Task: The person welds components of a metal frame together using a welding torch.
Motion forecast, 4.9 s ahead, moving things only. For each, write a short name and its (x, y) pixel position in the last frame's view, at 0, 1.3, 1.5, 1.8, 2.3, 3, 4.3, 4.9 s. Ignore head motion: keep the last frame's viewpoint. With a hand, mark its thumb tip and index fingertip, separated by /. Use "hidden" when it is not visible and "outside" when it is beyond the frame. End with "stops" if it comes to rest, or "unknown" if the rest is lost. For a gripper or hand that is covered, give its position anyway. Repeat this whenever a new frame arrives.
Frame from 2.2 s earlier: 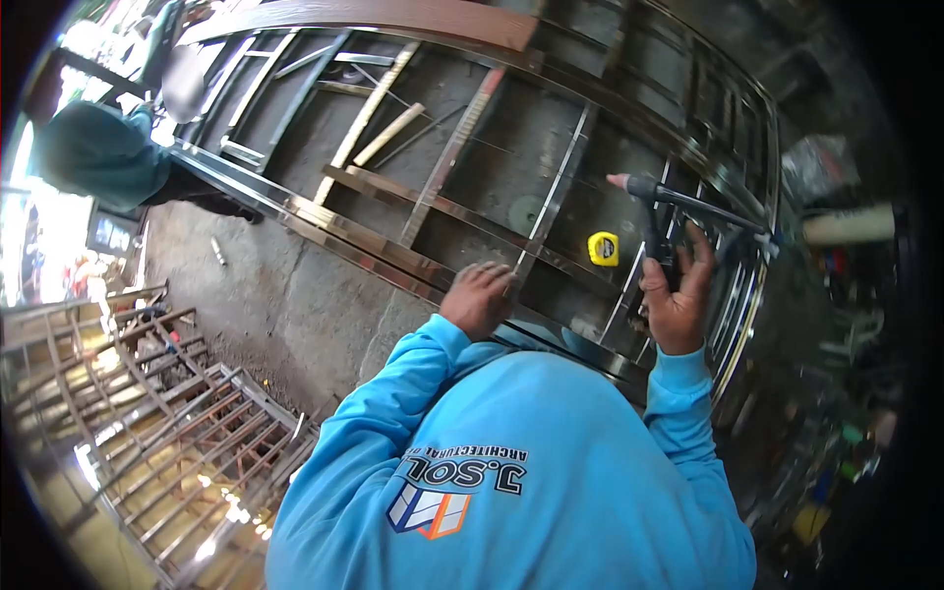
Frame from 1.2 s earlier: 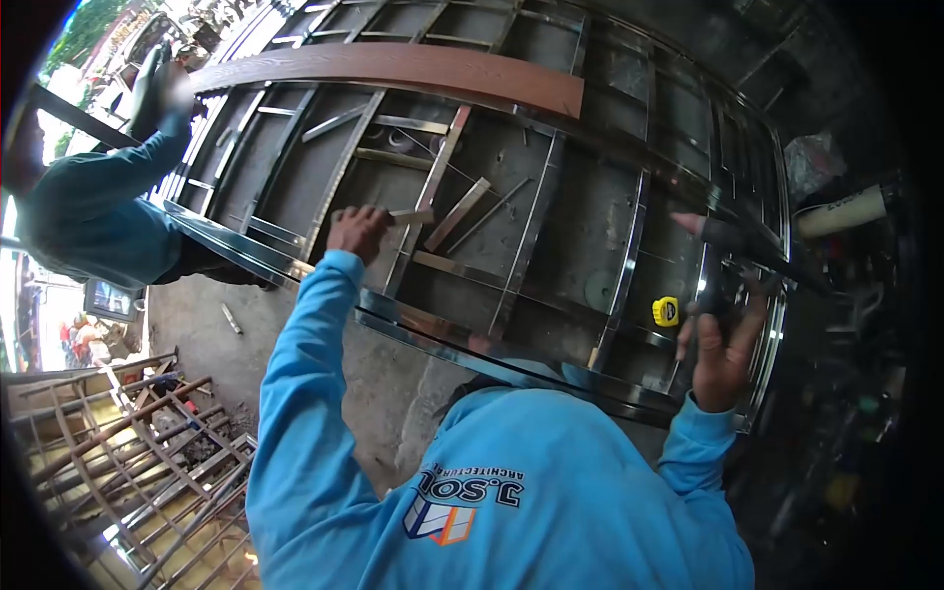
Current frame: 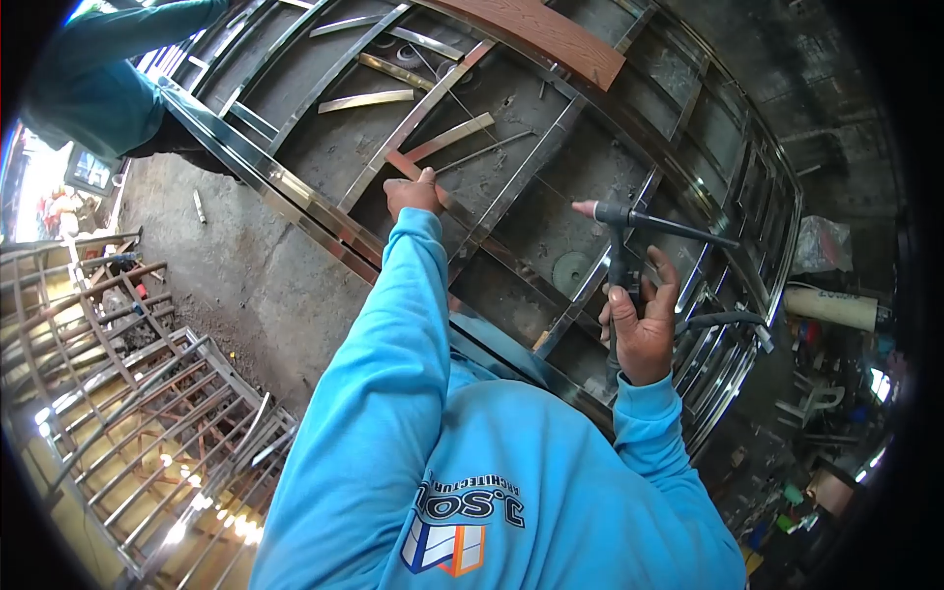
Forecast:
black TIG welding torch with pink nozzle: (619, 243) (545, 217) (541, 217) (528, 220) (518, 216) (507, 224) (499, 227) (499, 227)
left hand: (427, 172)/(404, 184) (421, 190)/(423, 194) stops
right hand: (614, 289)/(649, 248) (554, 253)/(577, 208) (550, 254)/(571, 212) (540, 256)/(558, 214) (532, 254)/(544, 212) (522, 260)/(530, 221) (517, 260)/(520, 222) (516, 260)/(520, 223)

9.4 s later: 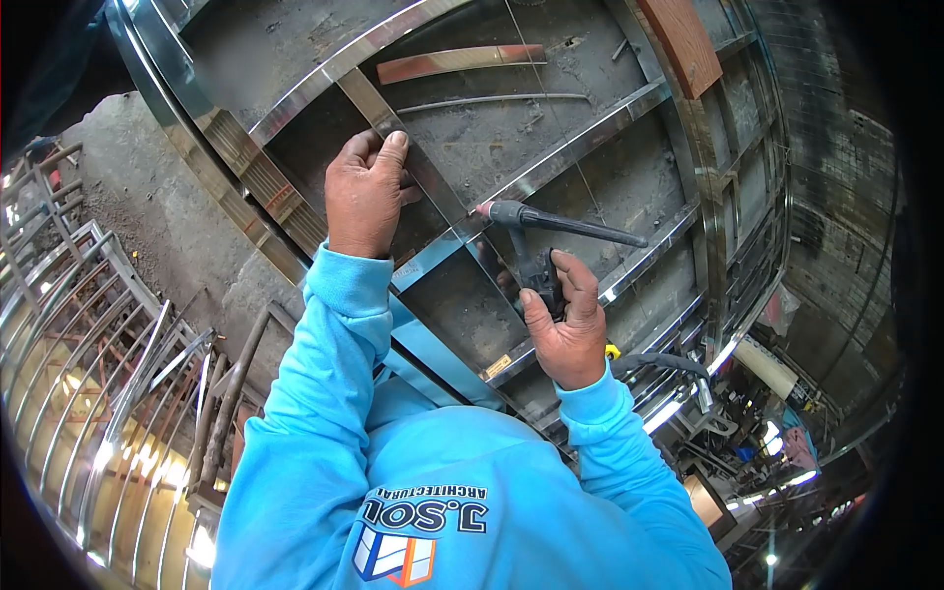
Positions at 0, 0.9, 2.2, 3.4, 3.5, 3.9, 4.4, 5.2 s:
black TIG welding torch with pink nozzle: (516, 237) (458, 97) (487, 259) (493, 256) (494, 255) (486, 261) (511, 246) (506, 245)
right hand: (523, 299)/(554, 254) (479, 195)/(527, 114) (490, 317)/(524, 274) (494, 316)/(524, 272) (495, 315)/(524, 272) (488, 319)/(523, 276) (508, 306)/(544, 264) (505, 307)/(536, 262)

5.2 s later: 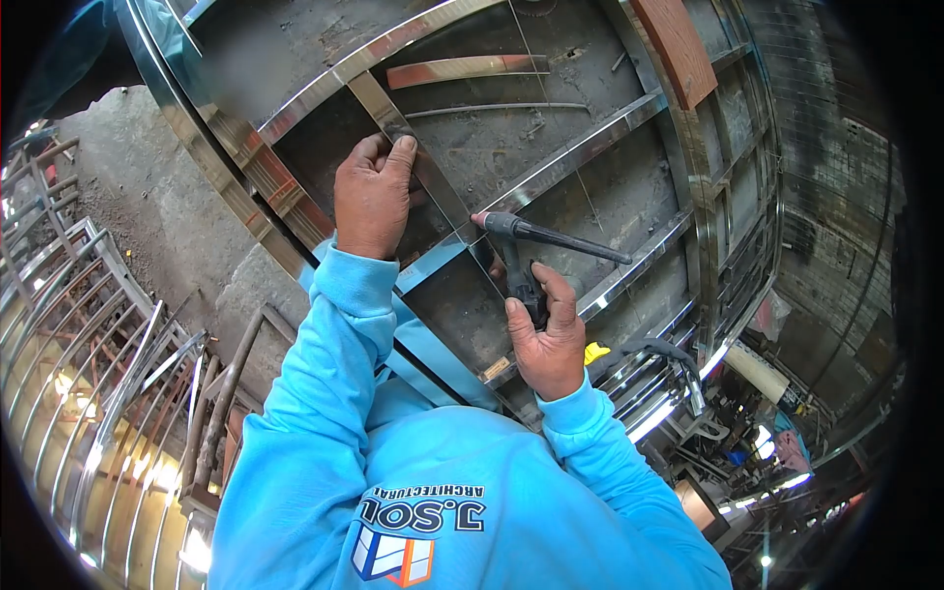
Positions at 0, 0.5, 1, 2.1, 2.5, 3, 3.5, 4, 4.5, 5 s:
black TIG welding torch with pink nozzle: (509, 249) (585, 273) (654, 394) (660, 250) (593, 209) (504, 251) stops
right hand: (507, 309)/(537, 266) (570, 329)/(610, 292) (626, 428)/(663, 409) (637, 310)/(678, 276) (593, 271)/(629, 222) (524, 304)/(543, 253) (524, 303)/(542, 255) (517, 304)/(533, 259) (513, 306)/(529, 264) (518, 303)/(538, 257)

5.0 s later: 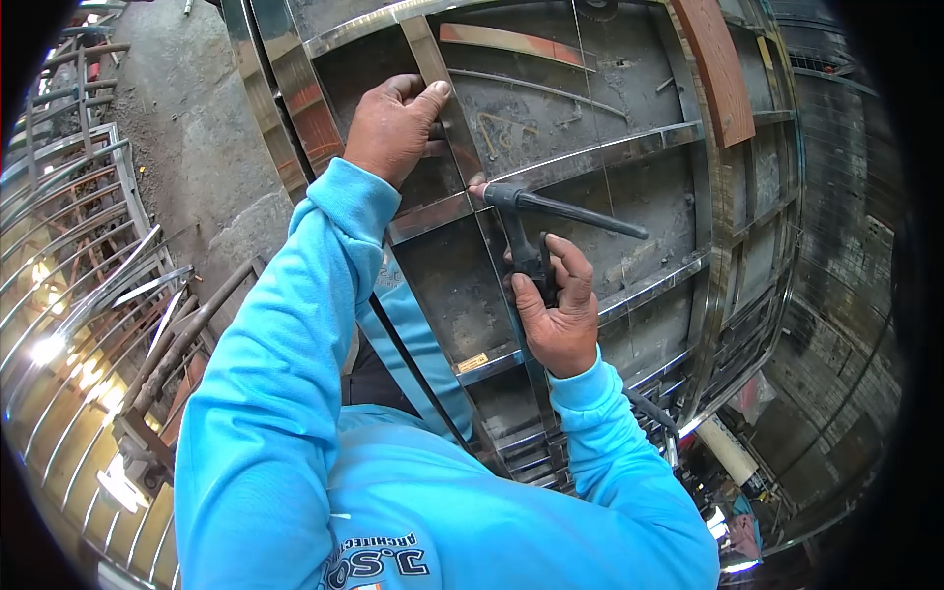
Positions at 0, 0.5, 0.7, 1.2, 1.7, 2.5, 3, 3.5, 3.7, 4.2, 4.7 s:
black TIG welding torch with pink nozzle: (512, 223) (506, 223) (504, 225) (509, 225) (561, 213) (584, 188) (509, 22) (498, 43) (503, 45) (536, 60) (664, 218)
left hand: (447, 85)/(442, 91) (450, 83)/(440, 87) (445, 86)/(424, 84) (449, 84)/(441, 87) (443, 85)/(421, 83) (427, 107)/(441, 63) (426, 109)/(438, 69) (417, 116)/(433, 67) (417, 114)/(438, 67) (415, 112)/(438, 64) (432, 129)/(462, 112)
right hand: (515, 285)/(548, 237) (511, 287)/(538, 239) (510, 286)/(536, 240) (511, 288)/(544, 239) (550, 274)/(592, 235) (569, 254)/(619, 214) (507, 104)/(566, 44) (495, 95)/(539, 57) (500, 95)/(541, 60) (545, 101)/(575, 77) (648, 260)/(678, 240)

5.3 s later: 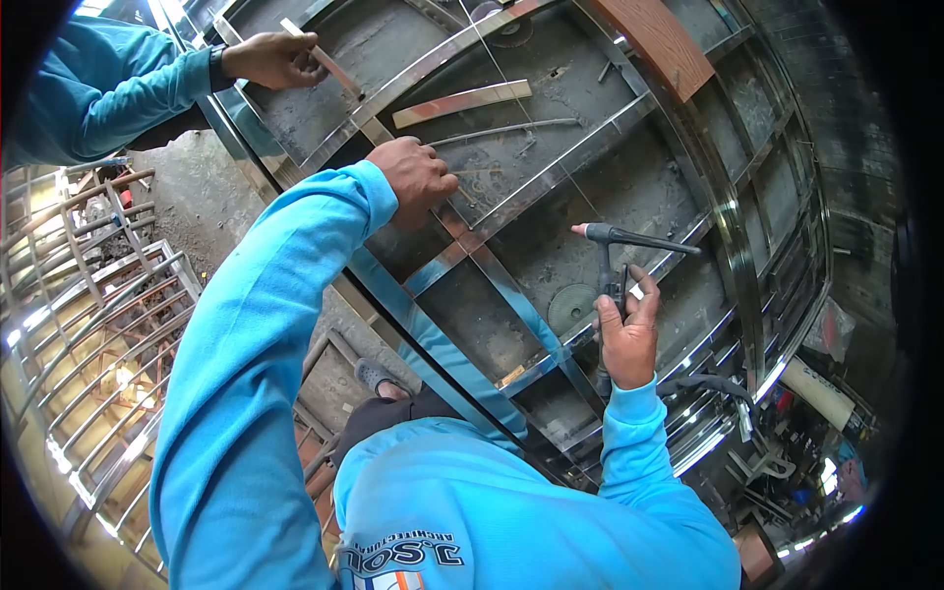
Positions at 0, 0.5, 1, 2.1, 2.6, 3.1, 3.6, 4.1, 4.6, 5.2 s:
black TIG welding torch with pink nozzle: (603, 257) (596, 253) (600, 266) (552, 298) stops
thin welding filler rod: (533, 125) (533, 125) (533, 125) (565, 127) (771, 15) (580, 42) (529, 46) (507, 49) stops
left hand: (421, 202)/(429, 186) (419, 204)/(432, 186) (416, 216)/(434, 172) (400, 208)/(409, 171) stops
right hand: (604, 299)/(630, 270) (596, 296)/(623, 267) (597, 315)/(632, 280) (548, 129)/(561, 110) (787, 12)/(777, 2) (604, 29)/(584, 19) (535, 37)/(520, 17) (432, 98)/(420, 83) (431, 91)/(421, 77) (431, 91)/(417, 74)

